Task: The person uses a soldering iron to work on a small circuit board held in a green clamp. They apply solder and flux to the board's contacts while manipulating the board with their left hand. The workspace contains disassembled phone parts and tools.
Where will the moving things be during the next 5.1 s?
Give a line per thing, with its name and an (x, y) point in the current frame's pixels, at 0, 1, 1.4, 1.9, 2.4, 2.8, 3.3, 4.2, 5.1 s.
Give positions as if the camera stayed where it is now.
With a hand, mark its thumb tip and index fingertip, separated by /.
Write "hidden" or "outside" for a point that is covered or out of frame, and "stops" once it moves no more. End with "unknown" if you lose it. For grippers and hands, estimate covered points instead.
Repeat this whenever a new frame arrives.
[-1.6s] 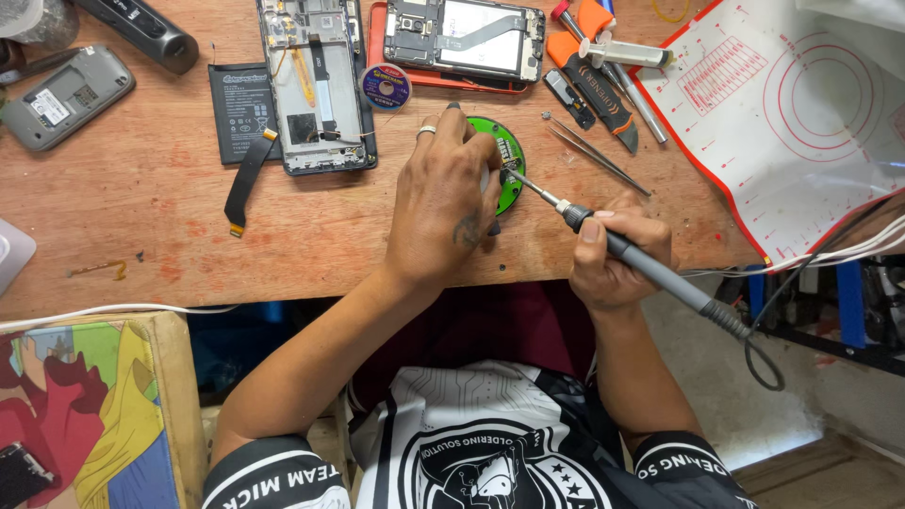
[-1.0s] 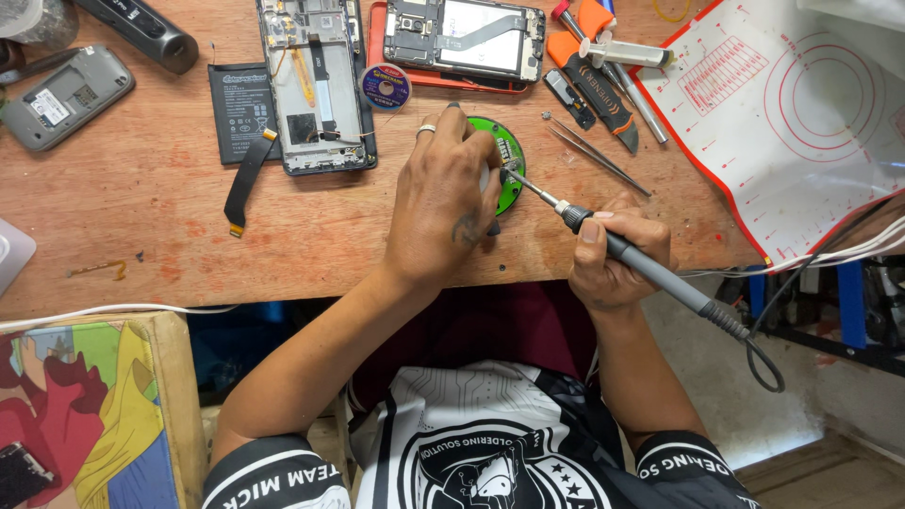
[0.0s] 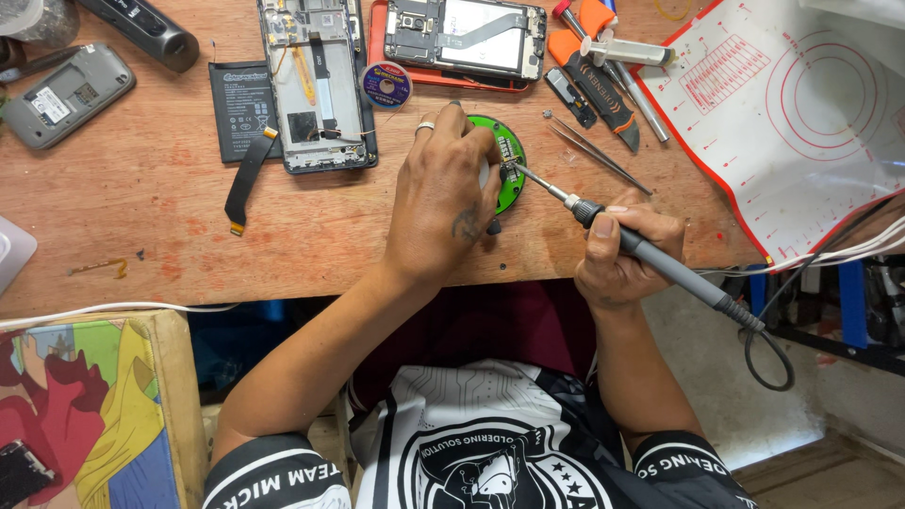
white solder spool: (478, 174) hidden hidden (466, 168) (460, 171) (462, 170) (461, 170) (458, 171) (388, 200)
left hand: (497, 167)/(489, 162) (497, 167)/(486, 162) (495, 164)/(485, 164) (489, 162)/(479, 152) (483, 164)/(474, 151) (485, 166)/(473, 152) (484, 166)/(474, 153) (482, 165)/(472, 154) (417, 178)/(412, 179)
right hand: (606, 216)/(622, 216) (592, 215)/(612, 216) (593, 216)/(610, 217) (603, 220)/(620, 218) (592, 217)/(614, 216) (590, 220)/(610, 220) (589, 220)/(610, 220) (592, 222)/(611, 222) (638, 222)/(650, 217)

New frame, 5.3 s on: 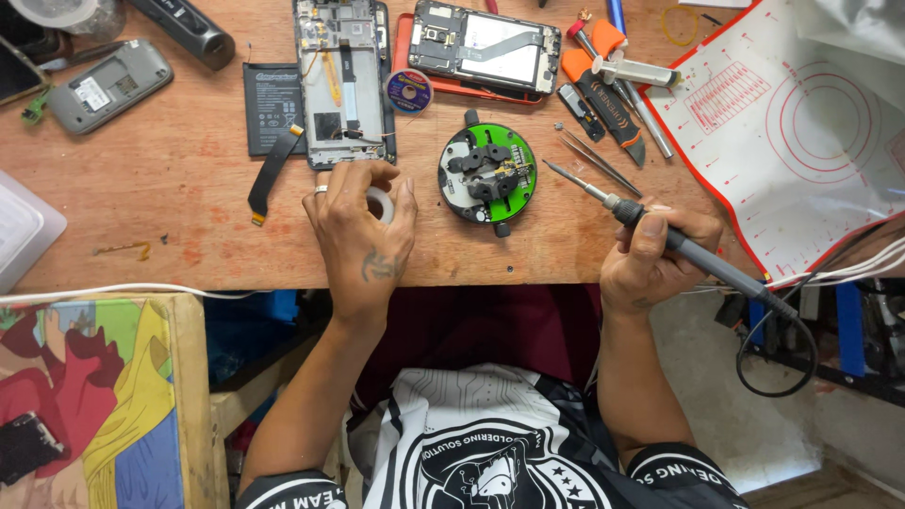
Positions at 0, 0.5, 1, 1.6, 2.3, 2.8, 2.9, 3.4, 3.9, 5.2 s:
grey soldering iron: (667, 236) (673, 245) (679, 224) (636, 242) (613, 263) stops
round green clamp: (486, 174) (482, 176) (464, 172) (476, 169) (480, 164) stops
left hand: (407, 185)/(395, 179) (524, 216)/(459, 128) (479, 235)/(455, 114) (473, 228)/(472, 122) (481, 227)/(464, 132) stops
right hand: (652, 218)/(664, 218) (667, 227)/(675, 226) (671, 208)/(674, 207) (612, 239)/(621, 217) (586, 256)/(593, 237) stops

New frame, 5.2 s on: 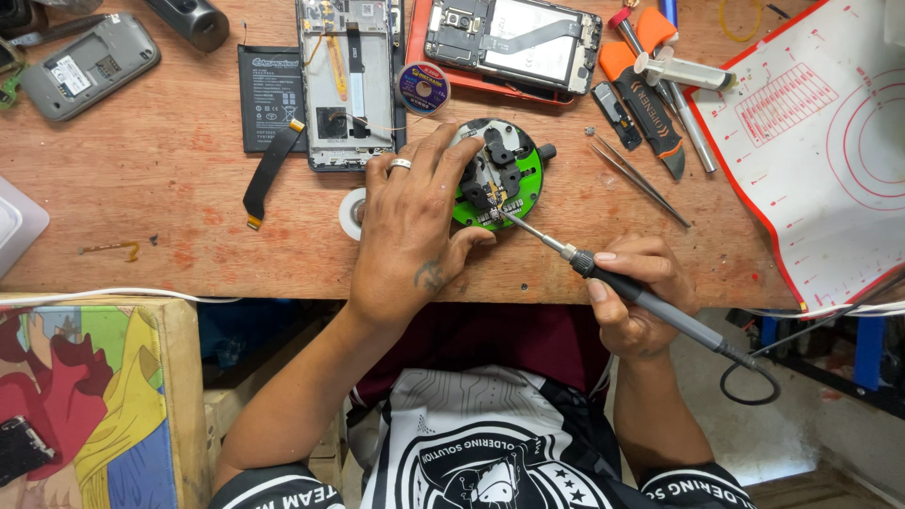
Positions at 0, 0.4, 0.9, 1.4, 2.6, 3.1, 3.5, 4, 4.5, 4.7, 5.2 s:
grey soldering iron: (629, 287) (636, 289) (630, 291) (635, 293) (633, 301) (633, 300) (633, 299) (630, 299) (628, 298) (628, 298) (649, 284)
left hand: (495, 241)/(474, 142) (495, 242)/(475, 141) (495, 243)/(475, 143) (492, 242)/(480, 142) (495, 247)/(492, 154) (495, 246)/(493, 158) (494, 247)/(492, 160) (497, 247)/(493, 158) (493, 244)/(491, 155) (493, 244)/(492, 154) (493, 243)/(470, 137)
right hand: (599, 277)/(610, 259) (603, 278)/(616, 260) (598, 278)/(611, 261) (605, 281)/(619, 261) (604, 289)/(615, 270) (601, 288)/(614, 269) (602, 288)/(615, 270) (600, 286)/(613, 268) (600, 286)/(611, 267) (600, 286)/(613, 268) (632, 282)/(650, 257)

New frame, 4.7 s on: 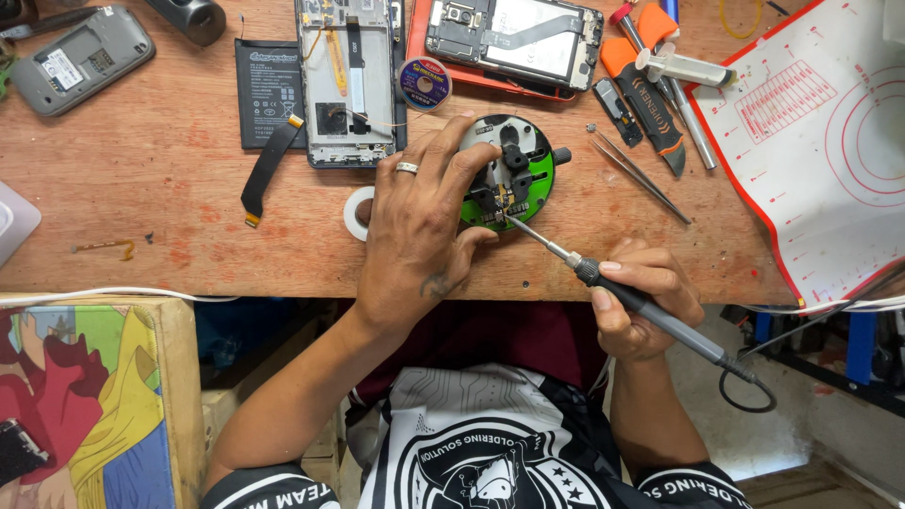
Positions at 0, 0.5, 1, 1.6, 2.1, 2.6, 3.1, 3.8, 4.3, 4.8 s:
grey soldering iron: (629, 297) (651, 282) (654, 285) (654, 286) (661, 288) (692, 289) (693, 283) (679, 279) (680, 281) (689, 280)
round green clamp: (502, 171) (496, 175) (491, 180) (491, 180) (491, 183) (489, 178) (491, 181) (155, 238) (154, 191) (155, 191)
small circuit board: (502, 201) (502, 201) (502, 201) (502, 201) (499, 200) (558, 213) (552, 205) stops
black flex cable: (267, 167) (267, 167) (267, 167) (267, 167) (267, 167) (267, 167) (267, 167) (247, 167) (233, 132) (235, 134)
left hand: (494, 242)/(492, 152) (493, 242)/(470, 135) (429, 208)/(422, 196) (464, 242)/(445, 203) (520, 243)/(491, 188) (566, 253)/(557, 203) (523, 242)/(504, 118) (236, 242)/(101, 201) (240, 196)/(96, 160) (534, 234)/(546, 197)
right hand: (601, 284)/(615, 266) (633, 280)/(652, 255) (638, 281)/(658, 257) (638, 277)/(659, 256) (642, 276)/(663, 257) (686, 284)/(705, 259) (684, 282)/(706, 258) (673, 279)/(694, 253) (674, 282)/(692, 255) (683, 281)/(704, 255)

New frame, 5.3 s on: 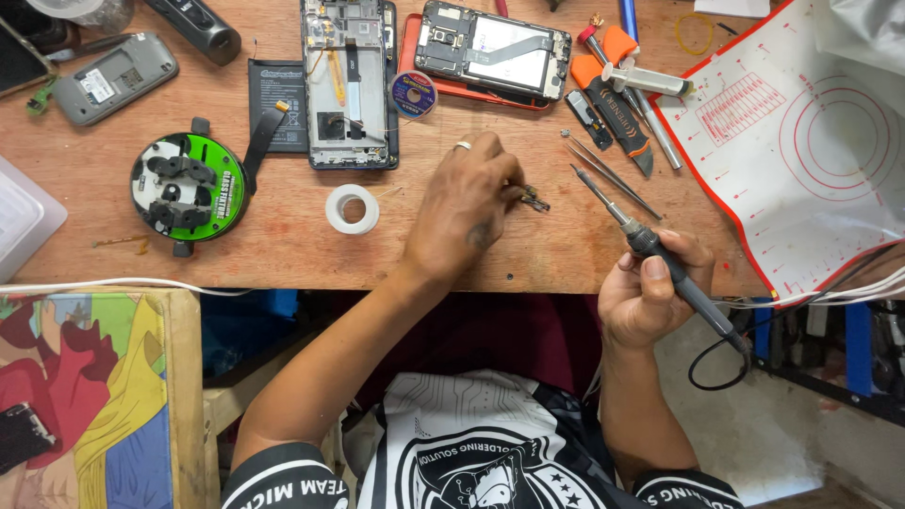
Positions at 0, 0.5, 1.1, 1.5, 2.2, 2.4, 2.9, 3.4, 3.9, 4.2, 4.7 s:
grey soldering iron: (662, 260) (661, 217) (643, 222) (636, 217) (630, 219) (630, 220) stops
small circuit board: (532, 198) (487, 186) (488, 179) stops
left hand: (521, 187)/(517, 186) (475, 173)/(473, 165) (478, 162)/(480, 154) (481, 167)/(487, 154) stops
right hand: (656, 262)/(669, 239) (646, 213)/(648, 199) (607, 217)/(619, 205) (602, 215)/(612, 201) (592, 217)/(606, 203) (591, 216)/(605, 203) (592, 217)/(606, 204) (590, 218)/(606, 205) (593, 220)/(610, 209) (589, 222)/(608, 210) (587, 223)/(607, 209)

